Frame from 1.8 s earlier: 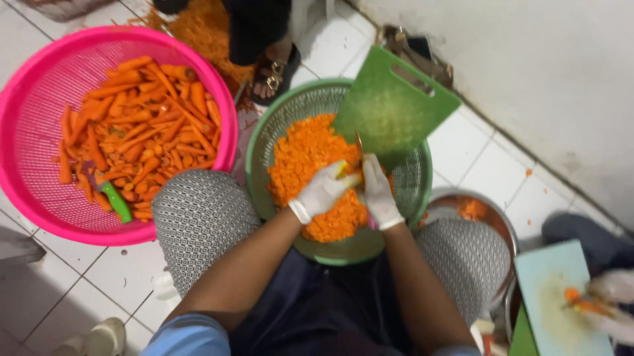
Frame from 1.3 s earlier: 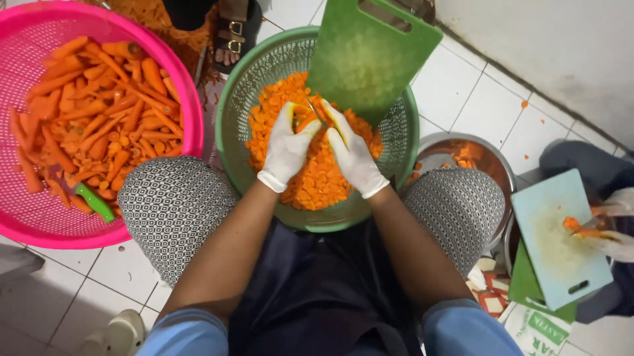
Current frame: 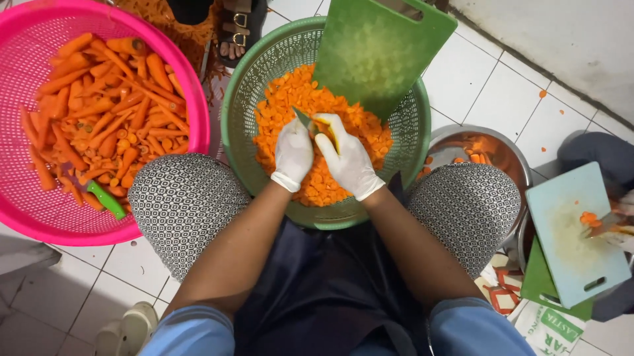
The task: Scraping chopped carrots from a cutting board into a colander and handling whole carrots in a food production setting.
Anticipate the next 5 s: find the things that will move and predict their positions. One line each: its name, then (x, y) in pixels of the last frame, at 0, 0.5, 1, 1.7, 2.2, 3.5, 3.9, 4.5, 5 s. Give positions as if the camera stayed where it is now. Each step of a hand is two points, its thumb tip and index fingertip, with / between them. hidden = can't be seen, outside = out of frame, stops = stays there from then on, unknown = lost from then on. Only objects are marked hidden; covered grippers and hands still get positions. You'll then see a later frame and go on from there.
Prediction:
pink-handled knife: (309, 127) (306, 131) (318, 118) (306, 133) (320, 114) (313, 117) (317, 112) (334, 105) (320, 112)
peeled carrot: (317, 126) (313, 124) (312, 123) (311, 120) hidden hidden hidden (330, 123) (331, 122)
left hand: (305, 123)/(312, 132) (300, 119)/(313, 133) (323, 130)/(328, 127) (314, 126)/(310, 127) (315, 118)/(321, 130) (311, 117)/(321, 115) (318, 118)/(323, 114) (331, 131)/(328, 123) (320, 124)/(323, 117)
right hand: (318, 138)/(313, 117) (316, 140)/(312, 113) (323, 128)/(322, 125) (312, 144)/(309, 110) (326, 127)/(326, 122) (324, 128)/(317, 97) (329, 124)/(319, 100) (344, 111)/(337, 105) (329, 124)/(322, 104)

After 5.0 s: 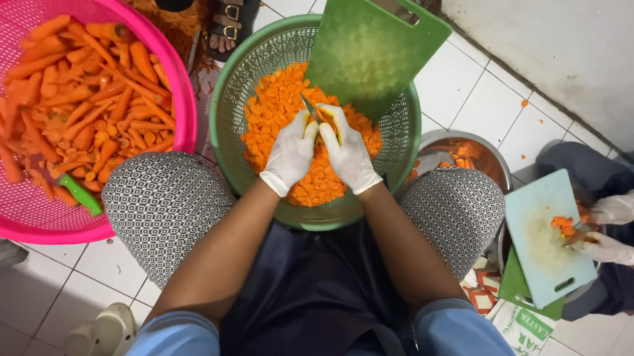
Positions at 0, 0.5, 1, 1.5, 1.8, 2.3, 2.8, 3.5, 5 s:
pink-handled knife: (315, 114) (314, 115) (329, 104) (313, 111) (331, 103) (312, 113) (336, 107) (336, 105) (315, 113)
peeled carrot: (324, 124) (325, 123) (327, 122) (327, 125) (327, 126) (329, 127) (331, 127) (336, 130) hidden
left hand: (314, 125)/(317, 118) (315, 118)/(315, 117) (328, 134)/(324, 123) (313, 122)/(315, 119) (328, 137)/(324, 126) (313, 119)/(315, 118) (330, 134)/(326, 123) (335, 141)/(330, 127) (318, 128)/(318, 118)
right hand: (324, 126)/(317, 105) (323, 128)/(319, 98) (336, 116)/(332, 106) (320, 125)/(318, 100) (337, 119)/(332, 111) (322, 125)/(316, 100) (340, 118)/(334, 119) (344, 111)/(341, 108) (322, 125)/(322, 99)

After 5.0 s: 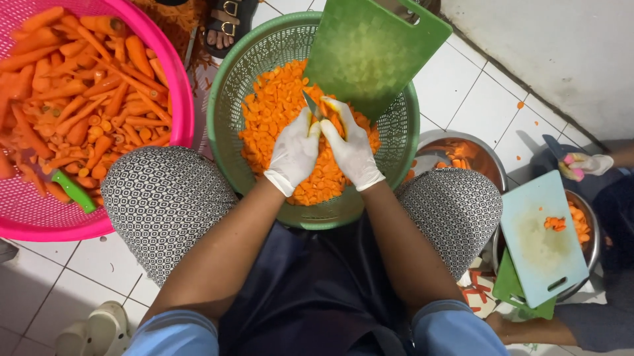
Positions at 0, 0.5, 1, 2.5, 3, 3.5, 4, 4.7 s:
pink-handled knife: (316, 111) (312, 112) (338, 103) (333, 103) (309, 114) (335, 103) (314, 109) (311, 114)
left hand: (318, 126)/(318, 116) (319, 125)/(317, 114) (337, 143)/(331, 127) (333, 142)/(330, 128) (315, 127)/(318, 125) (328, 137)/(323, 120) (322, 132)/(322, 111) (313, 119)/(314, 116)
right hand: (323, 123)/(323, 97) (320, 123)/(320, 94) (341, 109)/(339, 116) (337, 108)/(337, 104) (315, 126)/(320, 96) (339, 107)/(333, 107) (318, 121)/(324, 103) (319, 125)/(323, 93)

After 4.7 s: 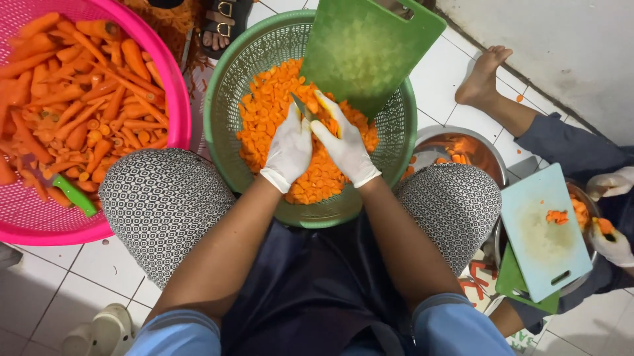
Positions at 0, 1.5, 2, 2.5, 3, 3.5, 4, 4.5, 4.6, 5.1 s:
pink-handled knife: (306, 113) (308, 109) (305, 112) (323, 103) (310, 110) (303, 114) (319, 106) (306, 109) (311, 107) (301, 115)
left hand: (308, 118)/(309, 115) (312, 126)/(313, 117) (307, 121)/(311, 118) (324, 136)/(324, 127) (314, 126)/(316, 118) (305, 122)/(309, 118) (319, 130)/(318, 120) (314, 125)/(314, 115) (320, 128)/(320, 115) (307, 126)/(310, 121)
right hand: (314, 123)/(317, 91) (314, 121)/(316, 100) (312, 124)/(312, 96) (328, 112)/(328, 114) (316, 119)/(318, 104) (311, 123)/(311, 97) (322, 116)/(323, 116) (313, 122)/(314, 101) (316, 119)/(317, 109) (311, 125)/(310, 99)

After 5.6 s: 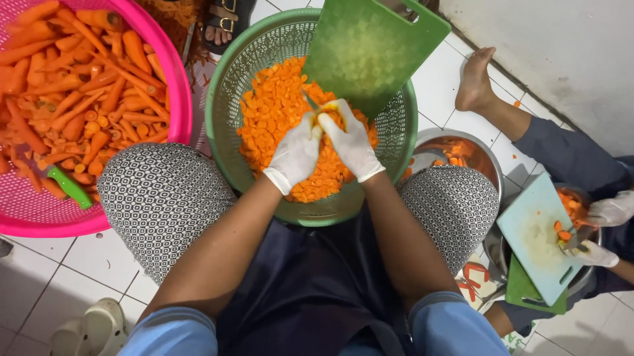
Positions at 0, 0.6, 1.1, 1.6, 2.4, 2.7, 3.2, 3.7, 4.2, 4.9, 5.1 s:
peeled carrot: hidden hidden hidden (306, 119) (301, 118) (308, 121) (295, 113) (301, 114) (314, 120) (297, 110) (300, 111)
left hand: (320, 127)/(320, 118) (324, 131)/(324, 120) (313, 129)/(317, 123) (320, 128)/(318, 119) (315, 126)/(315, 123) (318, 132)/(315, 130) (308, 121)/(310, 113) (315, 124)/(313, 118) (322, 134)/(320, 129) (311, 120)/(309, 113) (313, 121)/(312, 115)
right hand: (320, 118)/(321, 110) (321, 119)/(324, 112) (313, 121)/(317, 102) (324, 115)/(321, 105) (315, 123)/(318, 96) (317, 120)/(320, 107) (325, 117)/(323, 109) (323, 118)/(321, 105) (329, 114)/(326, 112) (316, 123)/(314, 97) (319, 122)/(317, 103)

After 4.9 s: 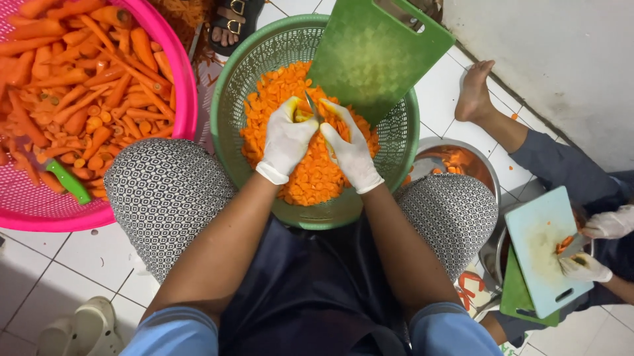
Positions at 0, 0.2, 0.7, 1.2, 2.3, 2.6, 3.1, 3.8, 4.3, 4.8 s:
pink-handled knife: (318, 115) (319, 111) (324, 109) (325, 116) (330, 149) (338, 154) (319, 155) (323, 141) (501, 109) (420, 122)
peeled carrot: (304, 113) (308, 114) (315, 119) (297, 102) hidden hidden hidden hidden hidden hidden
short peeled carrot: hidden hidden hidden hidden hidden hidden hidden (110, 105) (94, 70) (303, 104)
left hand: (318, 123)/(316, 117) (320, 124)/(319, 118) (328, 130)/(324, 127) (310, 116)/(305, 107) (60, 143)/(49, 136) (79, 146)/(77, 145) (148, 125)/(153, 122) (120, 110)/(107, 103) (121, 103)/(128, 83) (306, 111)/(308, 117)
right hand: (323, 126)/(323, 100) (326, 125)/(325, 107) (332, 122)/(329, 117) (333, 120)/(333, 116) (328, 160)/(335, 147) (333, 165)/(346, 157) (315, 163)/(319, 158) (316, 153)/(319, 140) (532, 71)/(517, 47) (496, 101)/(399, 60)

